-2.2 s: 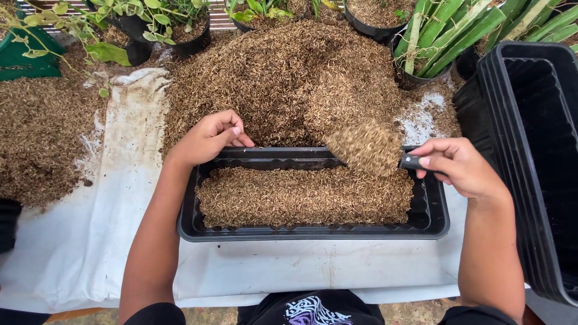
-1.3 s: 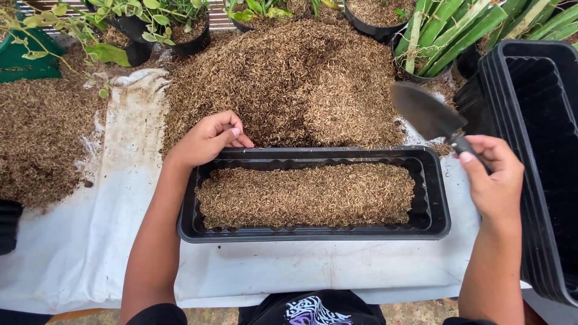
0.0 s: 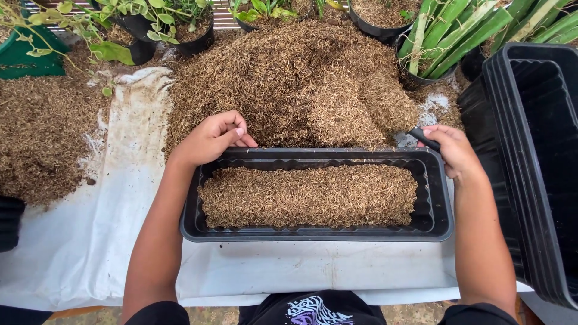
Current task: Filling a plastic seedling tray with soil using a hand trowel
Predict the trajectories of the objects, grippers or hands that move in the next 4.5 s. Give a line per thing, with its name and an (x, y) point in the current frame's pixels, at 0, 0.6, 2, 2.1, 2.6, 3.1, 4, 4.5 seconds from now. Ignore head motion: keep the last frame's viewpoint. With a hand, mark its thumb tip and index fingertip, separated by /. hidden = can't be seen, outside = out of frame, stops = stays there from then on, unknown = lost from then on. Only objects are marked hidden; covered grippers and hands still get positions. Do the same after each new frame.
hand trowel with black handle: (404, 126) (374, 129) (420, 151) (407, 143) (378, 122) (394, 123) (276, 175) (358, 117)
right hand: (429, 133)/(421, 130) (407, 134)/(395, 131) (428, 172)/(425, 163) (424, 159)/(417, 157) (397, 123)/(393, 123) (424, 124)/(417, 123) (303, 168)/(296, 168) (389, 136)/(383, 110)

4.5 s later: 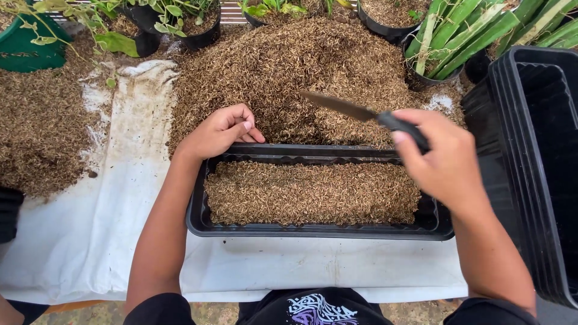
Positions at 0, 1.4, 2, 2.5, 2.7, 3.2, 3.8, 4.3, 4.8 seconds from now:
hand trowel with black handle: (370, 116) (418, 114) (316, 154) (264, 176) (315, 139) (440, 151) (394, 134) (421, 114) (339, 165)
right hand: (402, 136)/(396, 109) (447, 127)/(440, 121) (350, 150)/(336, 147) (300, 181)/(288, 170) (347, 148)/(337, 133) (452, 171)/(455, 163) (415, 135)/(412, 135) (450, 122)/(442, 119) (370, 166)/(359, 164)

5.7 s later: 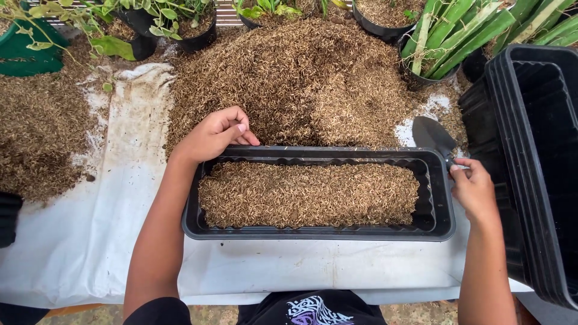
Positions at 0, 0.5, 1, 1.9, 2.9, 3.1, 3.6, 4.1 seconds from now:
hand trowel with black handle: (443, 149) (383, 125) (422, 120) (428, 155) (245, 211) (268, 167) (314, 171) (342, 175)
right hand: (455, 169)/(454, 162) (397, 132)/(392, 128) (457, 132)/(447, 128) (461, 178)/(460, 145) (269, 206)/(266, 199) (294, 166)/(287, 166) (339, 181)/(335, 172) (372, 187)/(365, 181)

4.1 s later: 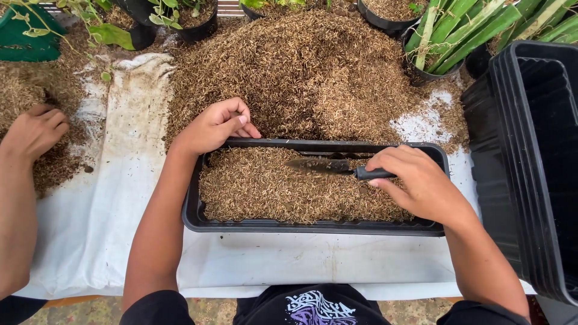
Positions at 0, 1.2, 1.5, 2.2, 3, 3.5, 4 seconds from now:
hand trowel with black handle: (345, 169) (427, 189) (429, 186) (459, 89) (303, 157) (281, 193) (332, 184)
black rectangular plastic seedling tray: (317, 187) (317, 187) (317, 187) (349, 189) (390, 192) stops
left hand: (245, 117)/(249, 119) (245, 119)/(247, 122) (245, 118)/(247, 121) (274, 119)/(277, 124) (312, 123)/(313, 129) (318, 134)/(316, 127) (315, 125)/(319, 130)
right hand: (374, 181)/(368, 175) (461, 207)/(458, 194) (468, 206)/(462, 190) (452, 117)/(425, 117) (311, 172)/(306, 140) (258, 179)/(249, 152) (331, 172)/(333, 177)

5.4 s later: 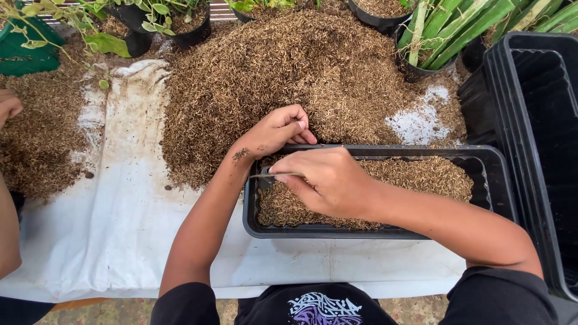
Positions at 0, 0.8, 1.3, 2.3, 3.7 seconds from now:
hand trowel with black handle: (274, 177) (277, 169) (278, 190) (269, 193) (294, 170)
right hand: (287, 173)/(274, 175) (290, 167)/(281, 166) (290, 185)/(279, 187) (285, 186)/(275, 191) (307, 168)/(293, 160)

